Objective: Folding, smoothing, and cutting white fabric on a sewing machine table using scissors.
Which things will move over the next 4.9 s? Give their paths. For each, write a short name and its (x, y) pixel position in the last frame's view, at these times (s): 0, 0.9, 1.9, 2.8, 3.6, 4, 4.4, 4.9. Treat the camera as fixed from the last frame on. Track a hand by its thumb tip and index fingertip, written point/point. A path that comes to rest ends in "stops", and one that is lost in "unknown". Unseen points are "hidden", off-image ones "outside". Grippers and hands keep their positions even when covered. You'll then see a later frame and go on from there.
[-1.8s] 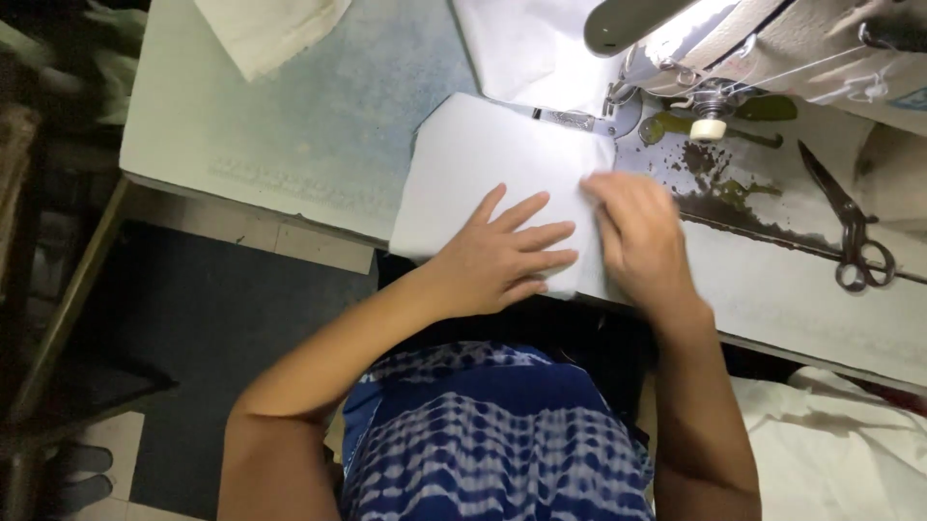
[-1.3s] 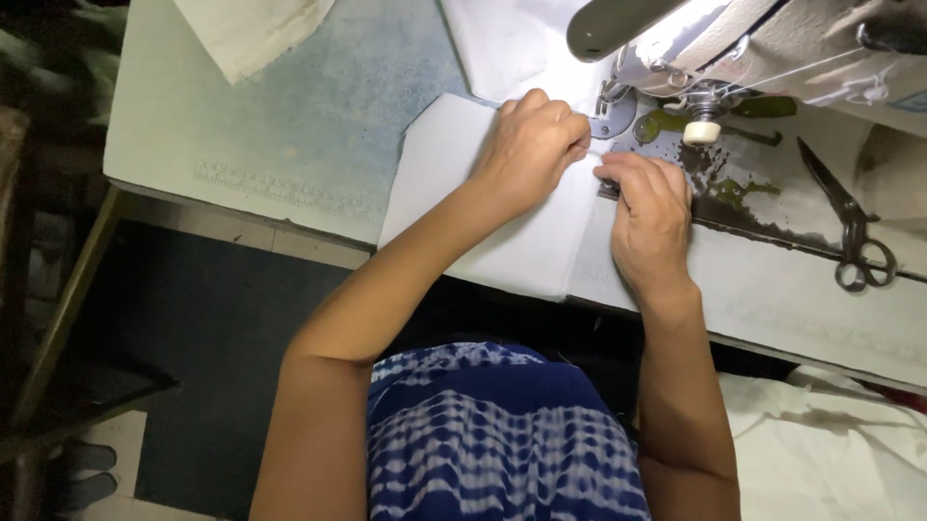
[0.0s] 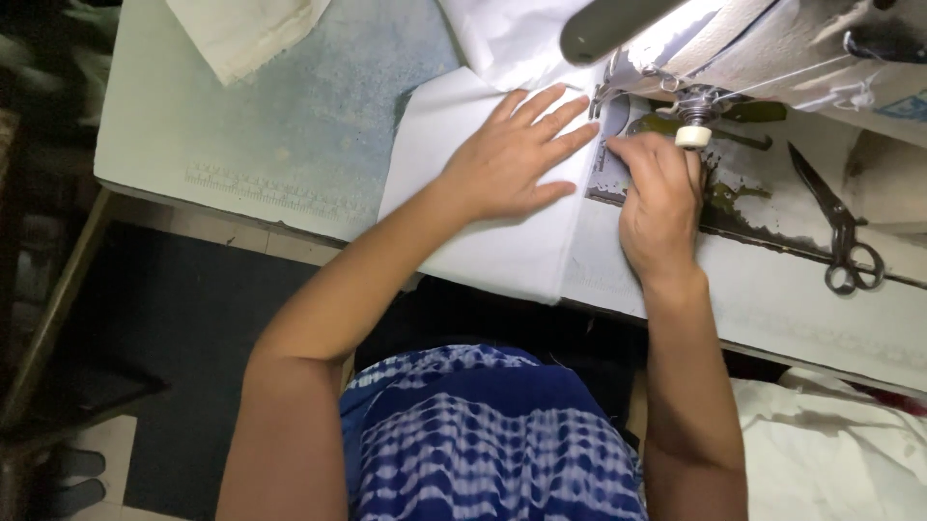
white fabric panel: (490, 185) (484, 184) (483, 218) (486, 185) (489, 171) (497, 135) (497, 136) (506, 97)
left hand: (574, 186)/(595, 131) (336, 265)/(348, 270) (367, 295)/(370, 288) (552, 238)/(581, 203) (532, 271)/(559, 252) (554, 220)/(569, 216) (553, 230)/(548, 233) (568, 218)/(595, 180)
right hand: (645, 169)/(611, 143) (520, 336)/(530, 304) (533, 349)/(529, 359) (522, 335)/(510, 323) (539, 328)/(527, 325) (563, 318)/(555, 303) (594, 276)/(574, 258) (587, 263)/(571, 250)

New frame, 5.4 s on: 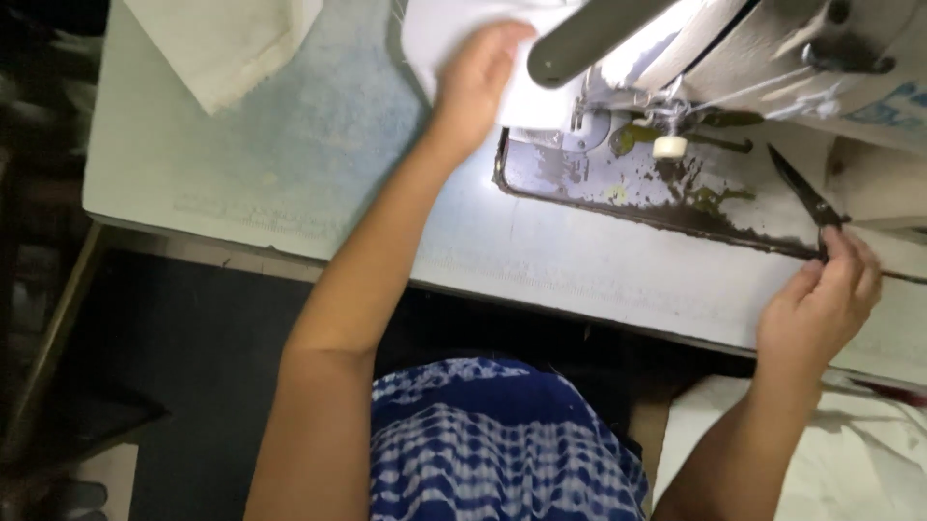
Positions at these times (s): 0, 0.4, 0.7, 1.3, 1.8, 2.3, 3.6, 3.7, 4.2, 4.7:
dark metal scissors: (823, 217) (794, 253) (791, 310) (601, 305) (556, 211) (706, 275) (784, 273) stops
white fabric panel: (485, 58) (500, 9) outside (475, 81) (464, 130) (498, 26) (449, 97) (450, 97) (454, 111) (458, 133)
white fabric panel: (509, 113) (509, 113) (509, 113) outside (432, 11) (422, 336) (445, 343) stops
left hand: (511, 49)/(535, 36) (572, 52)/(580, 10) (567, 74)/(586, 22) (527, 80)/(522, 62) (486, 96)/(477, 98) (432, 371)/(453, 355) (383, 224)/(374, 217) (385, 211)/(367, 200) (383, 202)/(366, 178) (388, 208)/(373, 178)
right hand: (817, 269)/(820, 234) (802, 322)/(804, 299) (781, 370)/(802, 356) (600, 343)/(592, 364) (580, 230)/(550, 264) (677, 311)/(705, 311) (417, 245)/(419, 236) (418, 249)/(419, 240) (421, 270)/(422, 262) (418, 276)/(421, 270)

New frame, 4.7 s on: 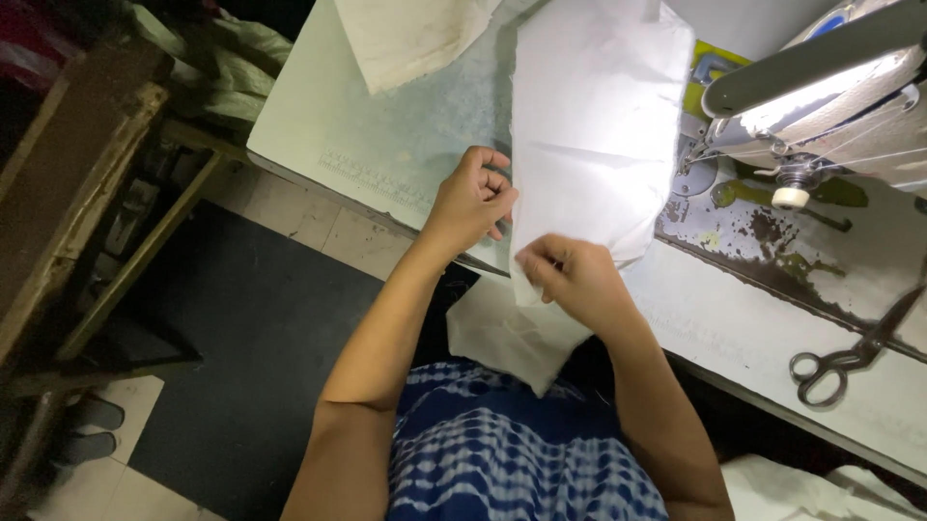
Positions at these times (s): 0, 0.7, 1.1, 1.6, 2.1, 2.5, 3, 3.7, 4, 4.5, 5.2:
white fabric panel: (594, 142) (588, 226) (597, 252) (655, 265) (655, 239) (663, 221) (671, 204) (684, 182) (697, 158) (683, 116) (666, 135)
left hand: (513, 193)/(504, 166) (402, 211)/(422, 187) (575, 219)/(593, 208) (635, 236)/(654, 208) (631, 188)/(656, 171) (620, 206)/(642, 207) (627, 227)/(659, 207) (609, 269)/(639, 247) (627, 231)/(652, 218) (640, 175)/(663, 185) (525, 310)/(534, 326)
right hand: (524, 256)/(523, 254) (768, 318)/(752, 310) (727, 350)/(739, 344) (764, 275)/(823, 246) (738, 241)/(811, 204) (752, 260)/(747, 260) (681, 259)/(679, 229) (648, 285)/(654, 258) (678, 245)/(680, 217) (714, 190)/(714, 164) (712, 263)/(693, 247)

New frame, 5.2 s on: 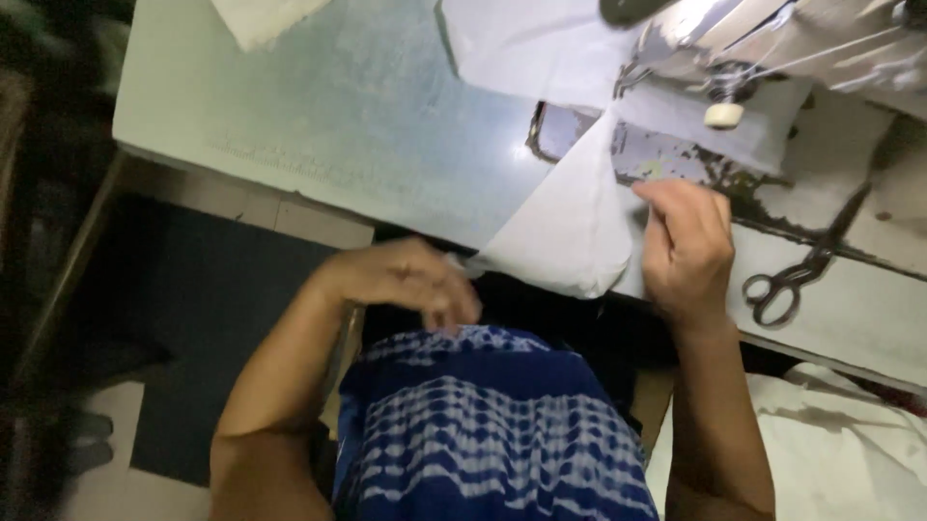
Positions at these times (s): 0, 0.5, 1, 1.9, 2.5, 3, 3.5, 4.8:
white fabric panel: (568, 224) (552, 263) (513, 301) (525, 261) (569, 222) (581, 208) (594, 196) (601, 140)
left hand: (455, 291)/(471, 304) (488, 292)/(496, 295) (468, 320)/(468, 286) (484, 286)/(481, 295) (384, 142)/(382, 111) (575, 202)/(595, 147) (590, 168)/(605, 106) (556, 247)/(581, 215)
right hand: (656, 206)/(634, 190) (576, 308)/(575, 278) (567, 322)/(565, 306) (501, 303)/(506, 295) (778, 300)/(767, 278) (637, 165)/(616, 132) (659, 131)/(632, 98) (620, 217)/(600, 193)

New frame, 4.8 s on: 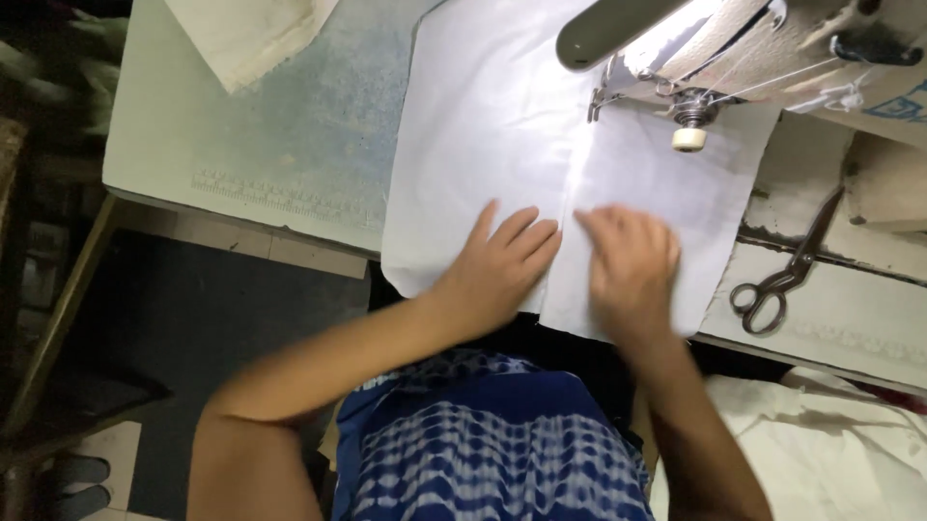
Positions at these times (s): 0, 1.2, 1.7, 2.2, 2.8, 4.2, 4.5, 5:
dark metal scissors: (791, 271) (791, 271) (794, 255) (783, 316) (580, 266) (531, 291) (517, 294) (562, 355)
white fabric panel: hidden hidden outside outside (481, 22) (361, 311) (339, 342) (371, 438)
white fabric panel: (572, 166) (566, 81) (545, 59) (492, 97) (465, 133) (452, 128) (439, 127) (435, 183)
left hand: (540, 268)/(562, 237) (562, 175)/(584, 170) outside outside (410, 26)/(426, 10) (403, 315)/(403, 306) (412, 298)/(405, 198) (405, 334)/(426, 329)
right hand: (599, 236)/(579, 214) (659, 114)/(665, 108) (772, 274)/(780, 256) (758, 363)/(781, 361) (607, 317)/(595, 329) (554, 327)/(603, 315) (571, 324)/(583, 326) (601, 420)/(606, 401)

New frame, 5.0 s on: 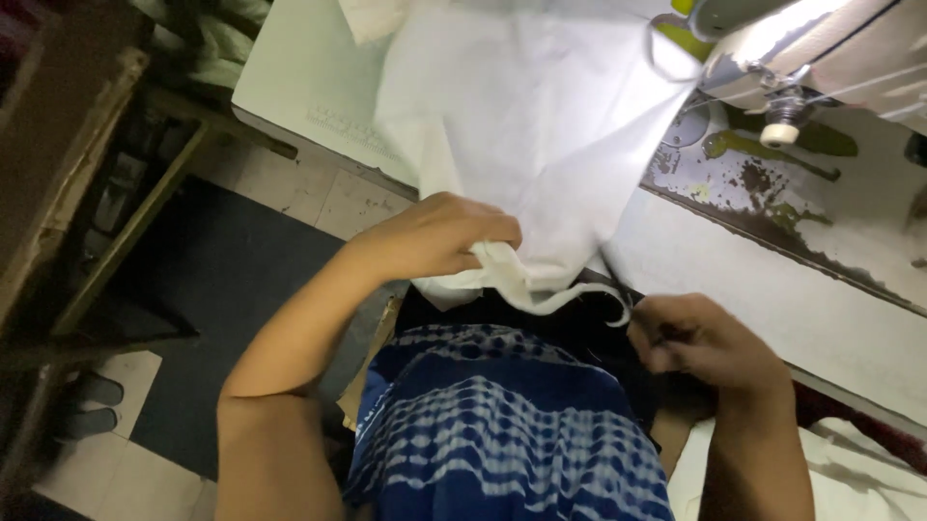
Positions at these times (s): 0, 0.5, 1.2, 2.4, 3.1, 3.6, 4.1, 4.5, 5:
dark metal scissors: (626, 297) (817, 276) (900, 287) stops
white fabric panel: (492, 275) (330, 143) (595, 197) (654, 261) (626, 237) (629, 233) (581, 293) (530, 344) (417, 415)
white fabric panel: (536, 130) (409, 45) (740, 234) (667, 181) (671, 247) (666, 242) (604, 248) (560, 272) (469, 349)
left hand: (483, 258)/(506, 253) (418, 140)/(457, 15) (663, 325)/(698, 308) (586, 71)/(582, 83) (595, 97)/(610, 113) (610, 98)/(618, 109) (520, 115)/(537, 119) (354, 209)/(398, 189) (83, 357)/(140, 346)
right hand: (654, 358)/(656, 353) (783, 316)/(826, 327) (668, 188)/(651, 169) (591, 209)/(575, 207) (614, 129)/(623, 138) (618, 196)/(642, 198) (674, 304)/(699, 291) (701, 370)/(756, 373) (726, 455)/(725, 438)

